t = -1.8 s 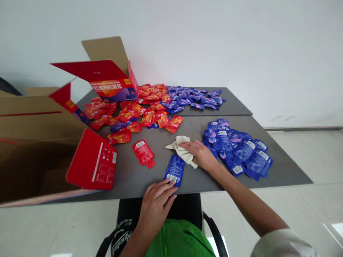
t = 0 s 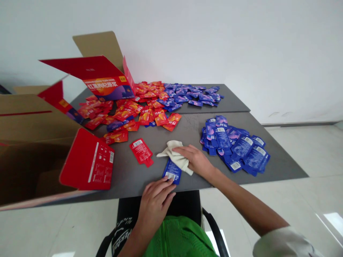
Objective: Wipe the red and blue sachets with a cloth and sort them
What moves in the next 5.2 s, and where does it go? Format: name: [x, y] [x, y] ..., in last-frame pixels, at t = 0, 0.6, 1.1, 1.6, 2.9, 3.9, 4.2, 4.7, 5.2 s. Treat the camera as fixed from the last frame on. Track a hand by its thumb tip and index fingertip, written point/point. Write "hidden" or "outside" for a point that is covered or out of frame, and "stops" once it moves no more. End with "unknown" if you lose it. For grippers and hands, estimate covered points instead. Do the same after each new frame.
white cloth: [176, 155] [178, 154] [210, 169] [213, 173] [179, 153] [176, 164] [181, 140] [180, 145] [179, 150]
blue sachet: [174, 168] [174, 168] [177, 167] [179, 173] [179, 165] [179, 157] [181, 159] [180, 161] [180, 162]
left hand: [173, 191]/[177, 186] [173, 192]/[176, 186] [181, 159]/[175, 150] [183, 158]/[180, 147] [183, 190]/[185, 181] stops
right hand: [182, 159]/[172, 151] [184, 158]/[174, 150] [211, 170]/[213, 157] [213, 175]/[217, 163] [184, 154]/[174, 149] [180, 167]/[171, 162] [185, 142]/[176, 135] [185, 147]/[177, 141] [184, 155]/[177, 148]

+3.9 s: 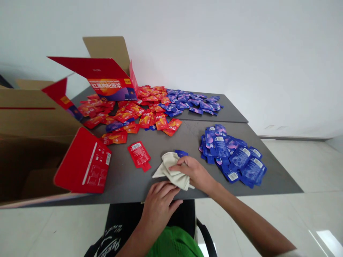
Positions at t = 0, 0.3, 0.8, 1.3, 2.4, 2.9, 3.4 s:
white cloth: [174, 170] [180, 145] [179, 150] [178, 156] [215, 191] [222, 209] [220, 206]
blue sachet: [177, 163] [179, 165] [178, 167] [178, 168] [183, 157] [225, 134] [225, 139]
left hand: [181, 198]/[180, 191] [182, 198]/[181, 188] [182, 198]/[181, 188] [181, 198]/[181, 189] [184, 160]/[180, 165] [228, 135]/[223, 143] [230, 149]/[222, 146]
right hand: [178, 173]/[169, 167] [185, 148]/[176, 140] [184, 153]/[176, 146] [182, 161]/[176, 153] [215, 189]/[212, 177] [226, 213]/[213, 196] [229, 213]/[215, 196]

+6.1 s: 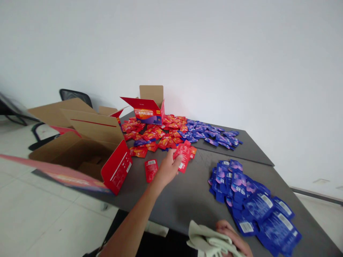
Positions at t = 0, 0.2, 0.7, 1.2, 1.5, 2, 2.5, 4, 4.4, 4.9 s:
white cloth: [211, 241] [212, 245] [219, 243] [185, 196] [177, 185] [175, 190] [173, 198] [168, 209] [186, 182] [185, 177]
red sachet: [182, 157] [179, 190] [175, 196] [173, 200] [174, 200] [172, 201] [176, 194] [177, 192] [175, 197] [175, 197]
left hand: [180, 156]/[178, 154] [178, 184]/[178, 177] [173, 218]/[178, 200] [169, 230]/[174, 216] [168, 227]/[173, 215] [167, 226]/[172, 217] [167, 225]/[171, 219] [167, 226]/[170, 221] [168, 225]/[173, 215] [167, 224]/[173, 214]
right hand: [222, 253]/[215, 234] [222, 252]/[215, 233] [218, 235]/[215, 223] [185, 199]/[184, 187] [181, 187]/[174, 179] [180, 194]/[173, 185] [177, 203]/[171, 192] [174, 211]/[169, 197] [188, 186]/[183, 175] [187, 181]/[181, 171]

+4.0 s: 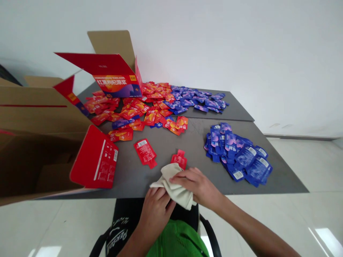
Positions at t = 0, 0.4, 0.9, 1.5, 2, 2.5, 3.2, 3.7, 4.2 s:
white cloth: [174, 185] [187, 155] [184, 150] [182, 150] [182, 156] [218, 175] [220, 179] [218, 174] [204, 165]
red sachet: [177, 166] [177, 170] [177, 170] [177, 170] [177, 171] [178, 169] [191, 167] [194, 176] [192, 177]
left hand: [175, 196]/[177, 191] [176, 195]/[179, 187] [175, 195]/[179, 186] [175, 195]/[179, 185] [177, 196]/[179, 187] [181, 159]/[176, 148] [195, 167]/[197, 168] [185, 205]/[189, 196] [183, 197]/[189, 196]
right hand: [181, 184]/[173, 174] [189, 159]/[182, 150] [186, 154]/[180, 145] [185, 153]/[178, 146] [184, 160]/[178, 152] [218, 176]/[220, 166] [221, 180]/[222, 171] [218, 175]/[219, 165] [209, 168]/[202, 159]

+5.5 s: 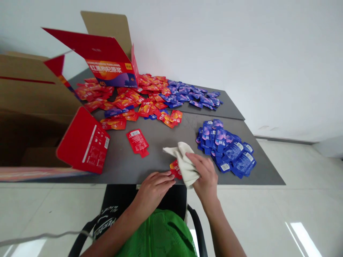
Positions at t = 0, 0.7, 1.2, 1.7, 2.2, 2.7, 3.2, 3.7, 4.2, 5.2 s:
white cloth: [184, 162] [177, 168] [176, 169] [173, 170] [173, 171] [172, 171] [189, 159] [201, 157] [207, 176] [209, 193]
red sachet: [178, 168] [184, 162] [185, 161] [185, 162] [185, 161] [186, 161] [181, 167] [183, 164] [184, 164] [234, 130]
left hand: [172, 185]/[178, 183] [172, 184]/[177, 184] [172, 183]/[176, 184] [172, 183]/[175, 185] [172, 183]/[174, 185] [173, 184]/[175, 185] [173, 184]/[176, 184] [173, 184]/[176, 183] [180, 167]/[177, 154] [234, 126]/[229, 134]
right hand: [189, 165]/[185, 155] [184, 170]/[177, 162] [182, 170]/[176, 162] [181, 172]/[174, 163] [180, 173]/[174, 164] [180, 173]/[174, 164] [193, 163]/[189, 153] [206, 160]/[201, 150] [208, 178]/[210, 168] [217, 198]/[207, 186]

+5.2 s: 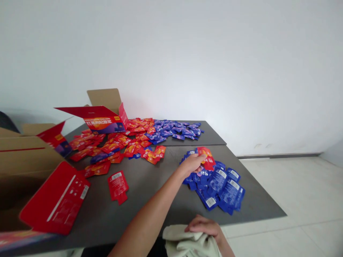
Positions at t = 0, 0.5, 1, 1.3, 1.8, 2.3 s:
white cloth: [189, 242] [188, 238] [187, 234] [187, 232] [181, 235] [183, 237]
left hand: [206, 154]/[205, 162] [208, 160]/[204, 158] [200, 158]/[196, 163] [174, 168]/[172, 176] [215, 179]/[210, 168] [211, 172]/[208, 169]

